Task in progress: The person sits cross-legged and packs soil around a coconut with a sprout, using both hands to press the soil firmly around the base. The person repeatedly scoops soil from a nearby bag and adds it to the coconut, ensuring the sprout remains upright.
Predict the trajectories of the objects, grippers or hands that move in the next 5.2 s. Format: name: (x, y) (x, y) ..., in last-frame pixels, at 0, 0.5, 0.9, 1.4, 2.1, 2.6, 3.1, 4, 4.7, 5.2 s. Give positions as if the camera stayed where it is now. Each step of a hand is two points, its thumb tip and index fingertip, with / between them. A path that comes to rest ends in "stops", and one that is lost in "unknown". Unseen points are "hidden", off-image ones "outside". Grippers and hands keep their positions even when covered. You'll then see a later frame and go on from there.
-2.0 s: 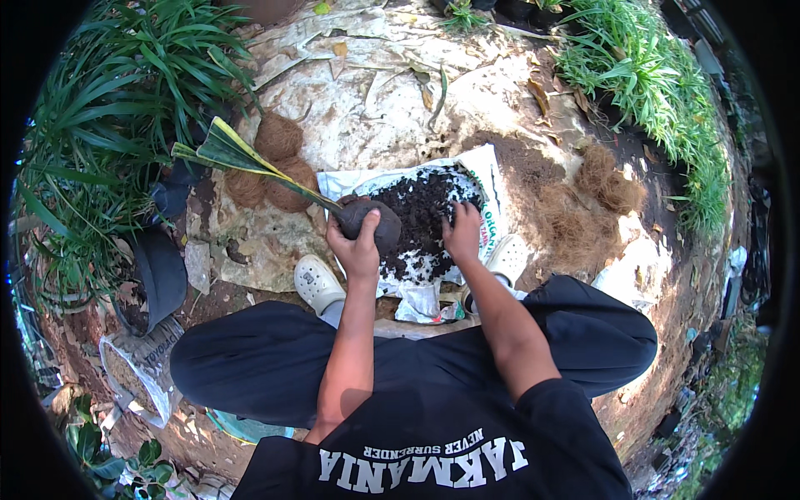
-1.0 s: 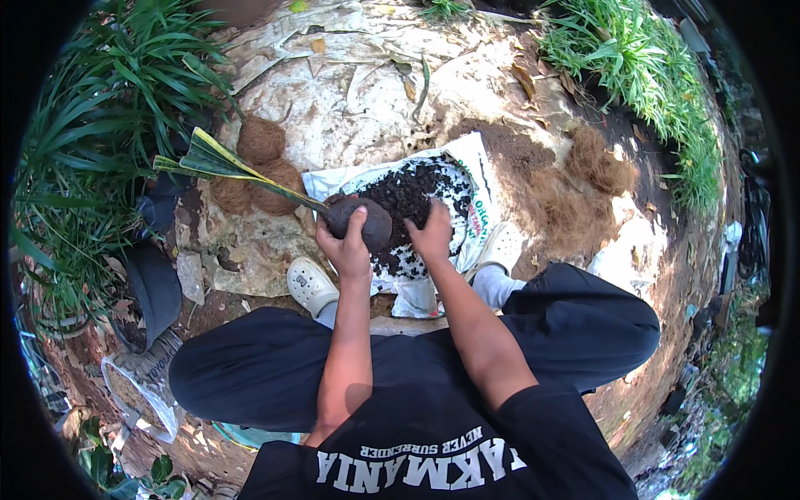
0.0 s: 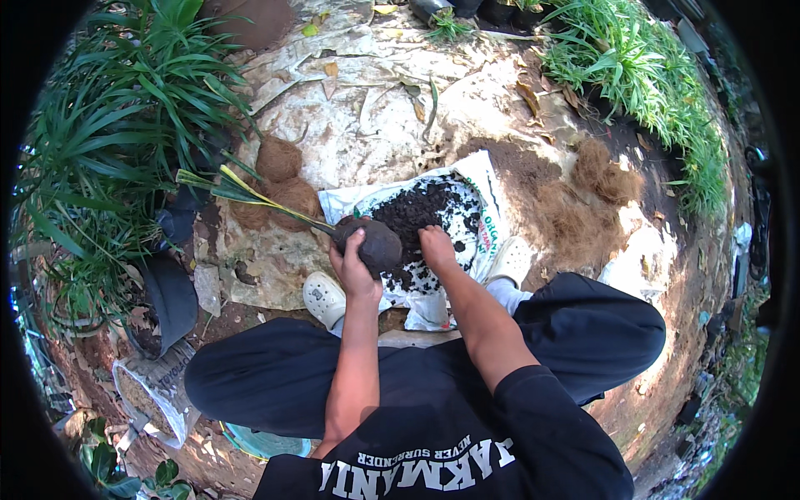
dark soil ball with green sprout: (369, 242) (370, 255) (388, 245) (389, 243) (397, 248) (409, 243) (420, 238) (417, 244) (417, 238) (414, 238)
left hand: (359, 232)/(351, 218) (336, 236)/(359, 222) (360, 225)/(380, 212) (366, 225)/(388, 216) (389, 225)/(399, 224) (390, 222)/(394, 215) (427, 239)/(413, 208) (431, 254)/(416, 216) (415, 245)/(405, 206) (402, 237)/(397, 206)
right hand: (427, 240)/(423, 236) (428, 234)/(429, 230) (430, 230)/(430, 227) (425, 231)/(428, 226) (396, 271)/(415, 234) (423, 247)/(424, 226) (436, 242)/(438, 230) (434, 234)/(439, 237) (428, 249)/(436, 234) (417, 257)/(432, 231)

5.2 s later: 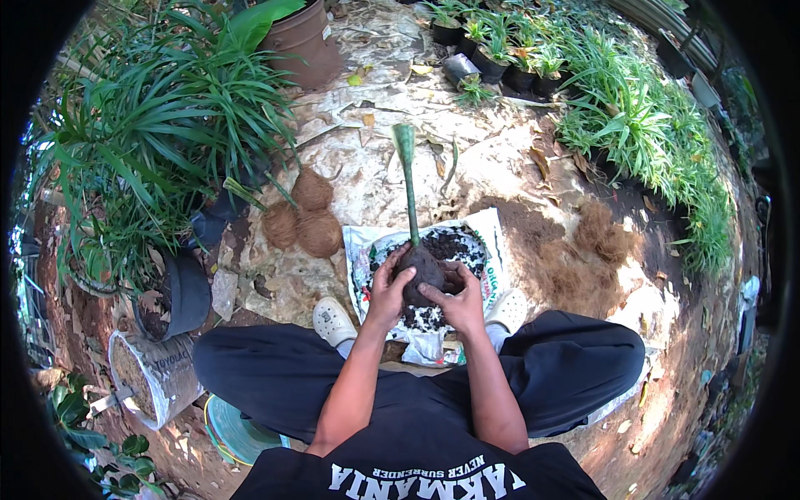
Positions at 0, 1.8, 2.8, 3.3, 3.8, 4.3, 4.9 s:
dark soil ball with green sprout: (420, 272) (425, 278) (409, 276) (385, 279) stops
left hand: (410, 270)/(409, 244) (414, 261)/(416, 255) (408, 267)/(392, 249) (359, 258)/(372, 248) (370, 262)/(383, 252) (359, 262)/(372, 253) (360, 258)/(380, 249)
right hand: (420, 287)/(437, 269) (470, 263)/(440, 263) (462, 258)/(426, 259) (418, 284)/(441, 257) (425, 276)/(424, 273) (433, 267)/(434, 264) (448, 264)/(447, 258)

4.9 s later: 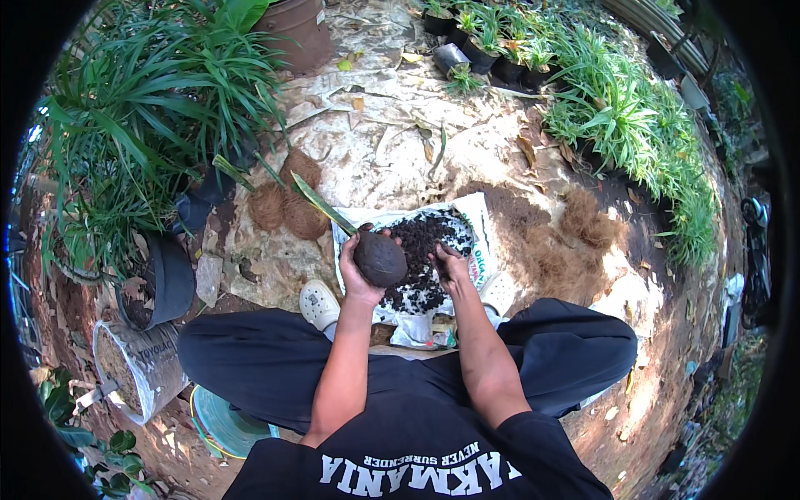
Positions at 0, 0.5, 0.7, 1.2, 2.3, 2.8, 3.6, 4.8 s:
dark soil ball with green sprout: (379, 259) (394, 257) (396, 262) (400, 264) (415, 258) (408, 261) (407, 249) (405, 258)
left hand: (351, 236)/(370, 227) (372, 229)/(390, 225) (384, 231)/(404, 222) (381, 233)/(397, 223) (426, 269)/(417, 225) (411, 250)/(409, 226) (410, 255)/(407, 223) (409, 258)/(404, 221)
right hand: (435, 246)/(434, 241) (434, 241)/(428, 228) (398, 276)/(409, 242) (418, 266)/(422, 244) (425, 256)/(430, 250) (417, 261)/(420, 251) (409, 274)/(426, 241) (419, 258)/(428, 253)

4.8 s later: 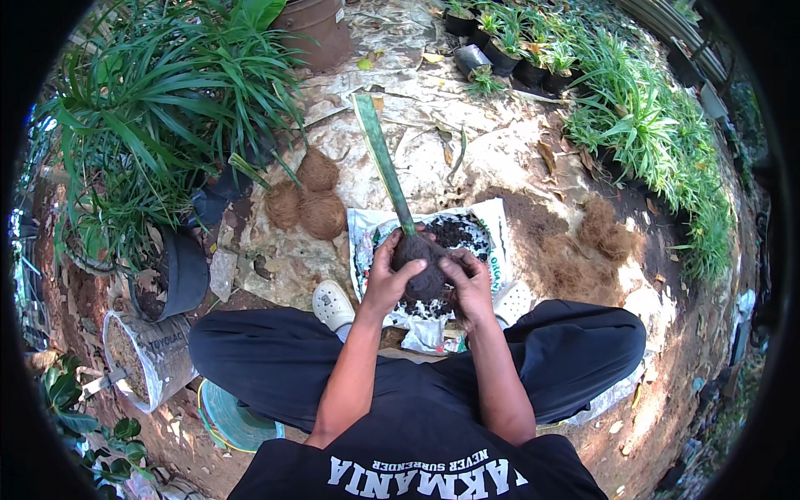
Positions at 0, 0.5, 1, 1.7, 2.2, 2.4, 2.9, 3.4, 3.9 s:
dark soil ball with green sprout: (420, 265) (420, 260) (413, 263) (427, 264) (437, 270) stops
left hand: (424, 266)/(420, 228) (404, 257)/(413, 223) (388, 246)/(402, 224) (417, 252)/(417, 239) (426, 267)/(428, 247) (426, 270)/(430, 259) (428, 265)/(436, 254) (431, 267)/(443, 260) (442, 266)/(447, 260)
right hand: (433, 266)/(443, 261) (417, 281)/(437, 254) (417, 279)/(434, 248) (454, 259)/(450, 242) (490, 248)/(448, 246) (491, 247)/(449, 246) (474, 246)/(444, 251) stops

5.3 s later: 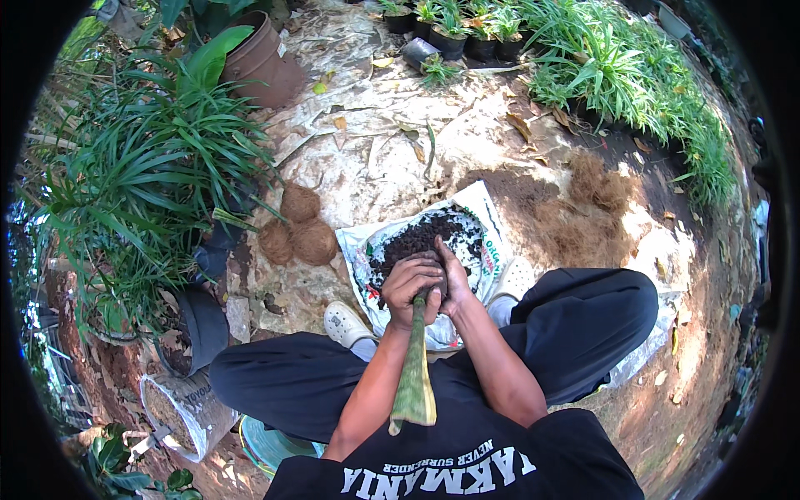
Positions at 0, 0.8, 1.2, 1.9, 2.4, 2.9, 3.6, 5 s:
dark soil ball with green sprout: (424, 281) (417, 275) (413, 276) (419, 282) (416, 279) (422, 278) (419, 287) (392, 274)
left hand: (441, 284)/(436, 275) (416, 275)/(416, 266) (401, 269)/(409, 263) (415, 277)/(413, 261) (405, 274)/(407, 254) (424, 277)/(424, 263) (422, 274)/(424, 262) (354, 260)/(387, 249)
right hand: (443, 236)/(413, 253) (444, 237)/(407, 248) (448, 235)/(412, 244) (440, 239)/(407, 252) (450, 238)/(410, 250) (447, 238)/(415, 245) (438, 239)/(410, 256) (431, 273)/(434, 246)

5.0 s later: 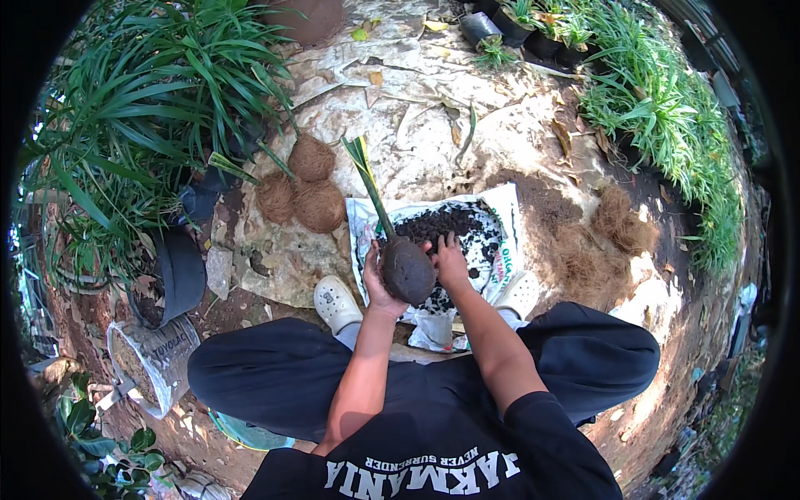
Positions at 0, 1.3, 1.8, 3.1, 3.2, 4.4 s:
dark soil ball with green sprout: (406, 269) (412, 262) (409, 263) (428, 260) (430, 260) (427, 266)
left hand: (368, 243)/(407, 239) (378, 234)/(409, 235) (376, 236)/(402, 236) (418, 245)/(420, 222) (424, 251)/(423, 222) (436, 283)/(422, 239)
right hand: (435, 262)/(444, 235) (451, 244)/(448, 248) (444, 251)/(444, 247) (444, 270)/(452, 245) (445, 269)/(453, 245) (439, 277)/(453, 247)

